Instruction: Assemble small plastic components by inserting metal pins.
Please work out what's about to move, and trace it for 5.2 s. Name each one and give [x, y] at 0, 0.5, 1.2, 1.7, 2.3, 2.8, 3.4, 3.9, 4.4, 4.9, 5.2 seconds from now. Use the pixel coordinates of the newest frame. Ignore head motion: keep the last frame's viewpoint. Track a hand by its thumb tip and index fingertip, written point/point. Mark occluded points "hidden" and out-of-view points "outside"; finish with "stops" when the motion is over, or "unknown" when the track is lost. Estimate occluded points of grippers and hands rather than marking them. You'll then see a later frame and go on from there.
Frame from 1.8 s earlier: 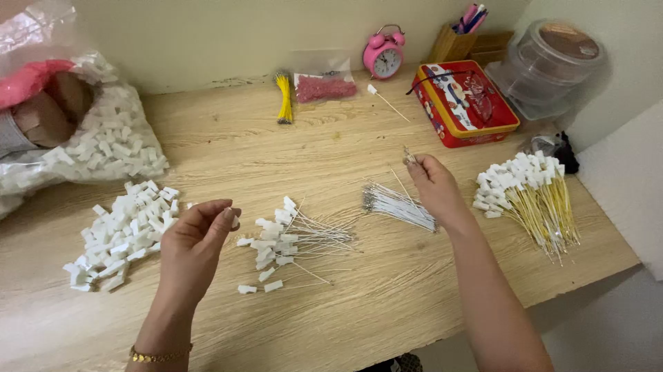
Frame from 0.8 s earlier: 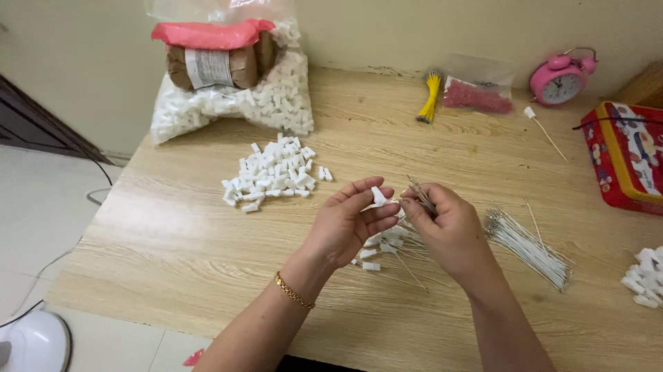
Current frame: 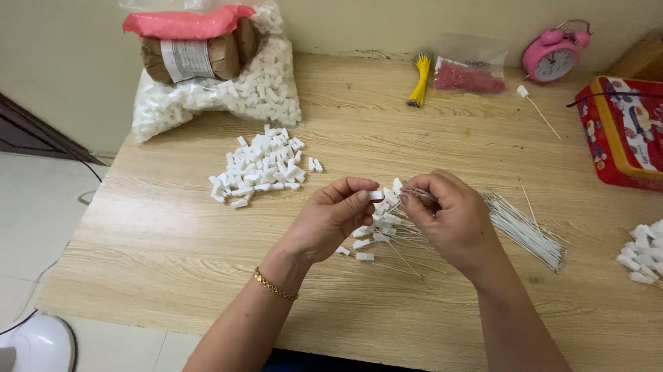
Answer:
first bunch of white wires with metal pins: [418, 194] [411, 200] [403, 205] [405, 201] [424, 194] [423, 196] [418, 199] [399, 199] [419, 192] [415, 197] [421, 194]
small white plastic connector: [317, 164] [317, 164] [317, 164] [339, 171] [374, 182] [385, 187] [393, 189] hidden hidden hidden hidden
left hand: [366, 194]/[373, 185] [364, 189]/[376, 184] [373, 198]/[375, 194] [319, 178]/[316, 167] [373, 179]/[376, 164] [374, 179]/[372, 175] [383, 185]/[377, 179] [342, 174]/[326, 156] [329, 170]/[333, 166] [389, 191]/[391, 188] [391, 189]/[392, 188]
right hand: [404, 198]/[402, 194] [397, 204]/[398, 198] [395, 213]/[393, 210] [407, 207]/[400, 196] [404, 198]/[403, 190] [405, 200]/[407, 198] [408, 202]/[406, 197] [394, 206]/[389, 210] [403, 197]/[403, 197] stops

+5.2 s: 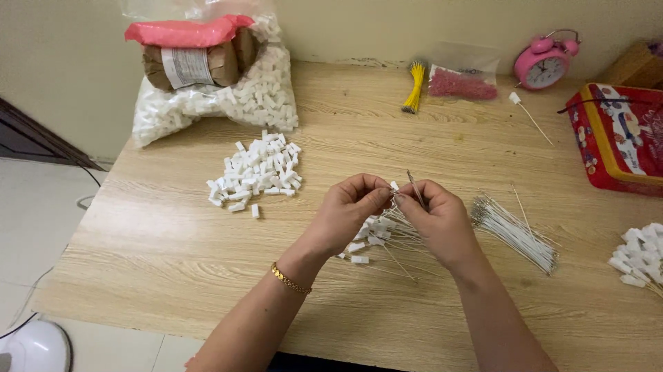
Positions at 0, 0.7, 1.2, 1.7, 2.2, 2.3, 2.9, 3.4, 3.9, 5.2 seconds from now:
first bunch of white wires with metal pins: [418, 195] [425, 199] [418, 201] [412, 204] [403, 202] [405, 199] [416, 203] [445, 177] [423, 196] [408, 206]
small white plastic connector: [255, 211] [255, 211] [255, 211] [255, 211] hidden hidden hidden hidden [368, 186] [383, 201]
left hand: [389, 191]/[390, 190] [378, 191]/[381, 184] [378, 193]/[384, 189] [380, 193]/[384, 190] [270, 212]/[254, 207] [259, 212]/[254, 209] [380, 208]/[386, 187] [373, 214]/[375, 191] [363, 186]/[375, 174] [373, 188]/[385, 193]
right hand: [399, 202]/[398, 198] [407, 205]/[406, 202] [401, 207]/[398, 205] [399, 206]/[396, 211] [396, 211]/[393, 203] [398, 210]/[394, 199] [406, 210]/[404, 198] [446, 181]/[440, 175] [403, 198]/[403, 195] [394, 212]/[395, 210]

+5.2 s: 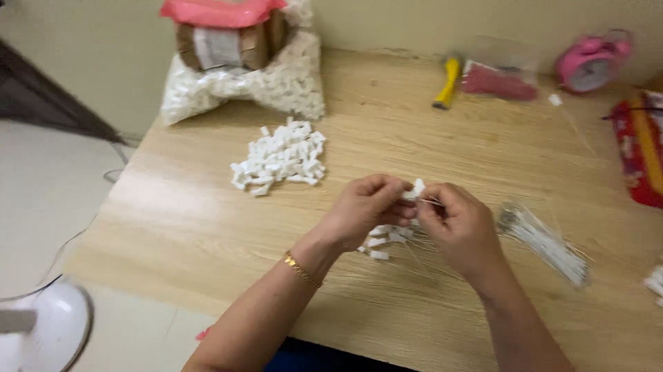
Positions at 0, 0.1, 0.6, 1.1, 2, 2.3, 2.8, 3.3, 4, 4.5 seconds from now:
small white plastic connector: hidden hidden hidden [384, 186] [404, 183] [401, 184] [407, 187] hidden hidden hidden
small white plastic connector: hidden hidden hidden [300, 182] [300, 182] [300, 182] [300, 182] [332, 183] [387, 183] [410, 191]
single white wire with metal pin: hidden hidden hidden [409, 194] [432, 201] [434, 201] [431, 198] hidden hidden hidden
single white wire with metal pin: hidden hidden hidden hidden hidden hidden hidden hidden [415, 199] [432, 202]
left hand: [398, 181]/[409, 187] [398, 187]/[405, 192] [313, 177]/[318, 174] [380, 193]/[388, 174] [394, 182]/[399, 171] [390, 180]/[397, 172] [399, 184]/[402, 176] [305, 183]/[301, 175] [379, 181]/[386, 169] [396, 186]/[401, 173]
right hand: [418, 208]/[418, 205] [421, 208]/[420, 209] [430, 191]/[431, 180] [415, 205]/[416, 197] [420, 201]/[419, 199] [423, 199]/[421, 199] [423, 199]/[420, 198] [428, 204]/[422, 203] [419, 207]/[416, 201] [426, 205]/[428, 202]

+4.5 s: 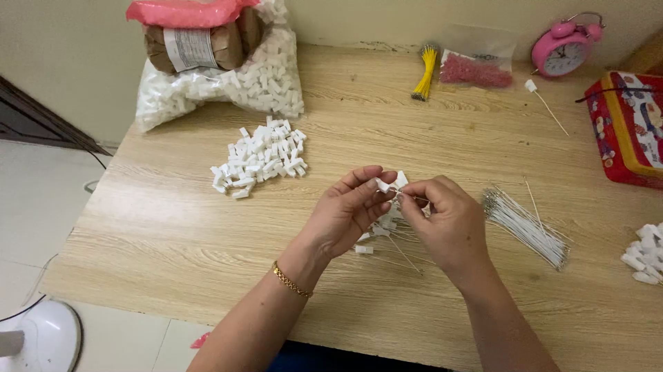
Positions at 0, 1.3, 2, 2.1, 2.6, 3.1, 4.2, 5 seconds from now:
second bunch of white wires with metal pins: hidden hidden hidden hidden [552, 176] [415, 202] [400, 136] [426, 188]
pile of white wires with connectors: [388, 221] [388, 221] [388, 221] [388, 221] [388, 221] [389, 215] [389, 139] [386, 129]
small white plastic connector: [382, 186] [409, 196] hidden hidden hidden hidden hidden hidden
left hand: [372, 180]/[377, 167] [381, 196]/[386, 186] [378, 211]/[383, 190] [381, 212]/[383, 194] [372, 213]/[374, 195] [392, 172]/[401, 148] [378, 164]/[391, 151] [302, 142]/[301, 144]
right hand: [402, 198]/[404, 196] [417, 205]/[423, 208] [511, 211]/[533, 206] [505, 216]/[525, 211] [555, 190]/[557, 195] [420, 209]/[413, 204] [403, 148]/[400, 133] [412, 199]/[407, 196]

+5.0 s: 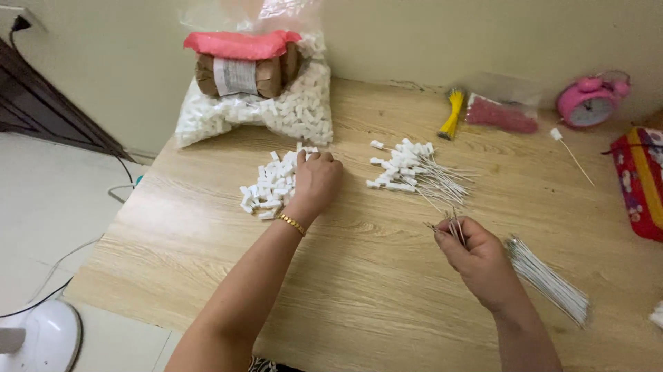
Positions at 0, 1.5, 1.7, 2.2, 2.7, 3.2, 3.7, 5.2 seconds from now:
second bunch of white wires with metal pins: [456, 229] [441, 249] [438, 246] [432, 246] [420, 250] [457, 220] [427, 240] [432, 246]
small white plastic connector: hidden [395, 229] [397, 231] [403, 239] [398, 246] [364, 250] stops
small white plastic connector: hidden [341, 218] [341, 218] [341, 218] [341, 218] [341, 218] hidden [393, 231]
left hand: [334, 171]/[332, 173] [379, 219]/[393, 218] [382, 219]/[394, 221] [388, 229]/[396, 230] [385, 234]/[390, 238] [362, 241]/[357, 229] [339, 221]/[335, 209] [380, 219]/[382, 223]
right hand: [441, 238]/[435, 234] [420, 252]/[420, 247] [420, 249]/[420, 245] [416, 245]/[414, 249] [408, 253]/[410, 259] [449, 221]/[442, 220] [406, 244]/[409, 241] [413, 250]/[415, 252]

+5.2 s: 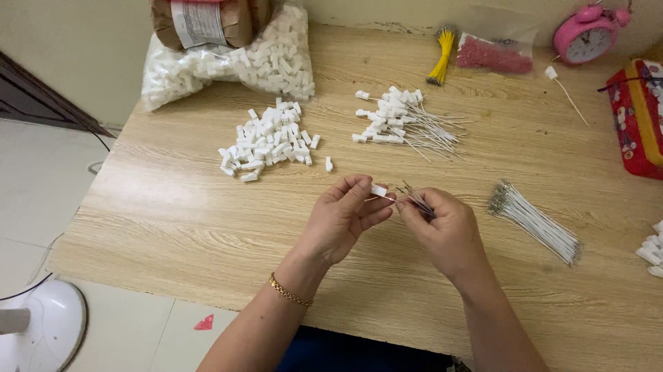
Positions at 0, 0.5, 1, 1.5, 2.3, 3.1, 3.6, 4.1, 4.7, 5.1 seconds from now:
second bunch of white wires with metal pins: [420, 203] [418, 201] [417, 201] [409, 201] [415, 192] [422, 186] [425, 188] [432, 188] [418, 193] [402, 192]
small white plastic connector: [378, 190] [378, 191] [382, 196] [387, 201] [379, 205] hidden hidden hidden hidden hidden
small white plastic connector: [328, 164] [328, 164] [328, 164] [328, 164] [352, 179] [394, 192] [391, 192] stops
left hand: [364, 178]/[367, 182] [362, 181]/[364, 183] [368, 186]/[372, 186] [375, 192]/[375, 193] [356, 174]/[360, 167] [384, 184]/[388, 182] [382, 181]/[386, 183] [372, 176]/[382, 180] [374, 175]/[382, 179] [385, 185]/[383, 185]
right hand: [400, 208]/[402, 210] [398, 205]/[399, 206] [400, 207]/[400, 206] [400, 206]/[397, 207] [402, 197]/[399, 197] [407, 193]/[402, 193] [402, 195]/[404, 195] [412, 197]/[412, 193] [403, 201]/[403, 201] [400, 201]/[397, 203]

